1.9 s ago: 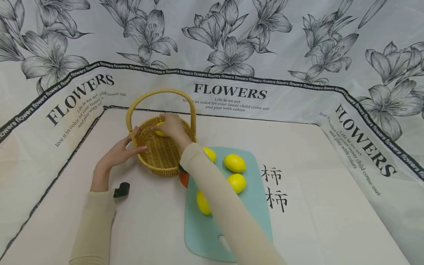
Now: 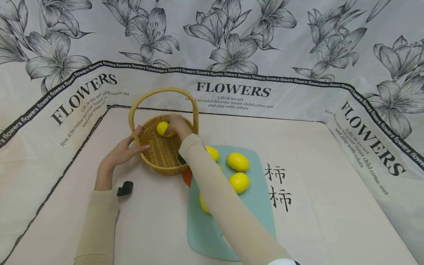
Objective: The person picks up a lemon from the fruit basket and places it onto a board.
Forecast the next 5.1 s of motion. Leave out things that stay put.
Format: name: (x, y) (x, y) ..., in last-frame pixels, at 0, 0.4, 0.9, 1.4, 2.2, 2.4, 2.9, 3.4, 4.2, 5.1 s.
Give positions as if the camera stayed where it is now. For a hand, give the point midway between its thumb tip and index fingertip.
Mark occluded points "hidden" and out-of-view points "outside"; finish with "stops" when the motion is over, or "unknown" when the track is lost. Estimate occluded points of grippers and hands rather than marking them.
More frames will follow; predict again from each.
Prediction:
yellow lemon: (165, 129) (165, 130) (163, 127) (162, 123) (160, 125) (160, 125) (162, 129) (166, 132) (178, 139) (196, 149)
right hand: (172, 127) (172, 130) (169, 129) (169, 125) (167, 127) (166, 127) (168, 131) (173, 130) (185, 137) (203, 148)

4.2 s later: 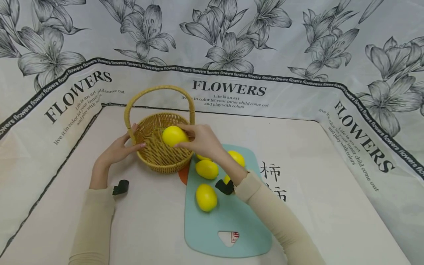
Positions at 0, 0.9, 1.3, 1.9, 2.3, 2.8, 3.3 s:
yellow lemon: (175, 137) (192, 148) (203, 158) (219, 173) (230, 183) (238, 195) (240, 204)
right hand: (182, 135) (200, 146) (211, 157) (228, 171) (237, 181) (246, 193) (246, 203)

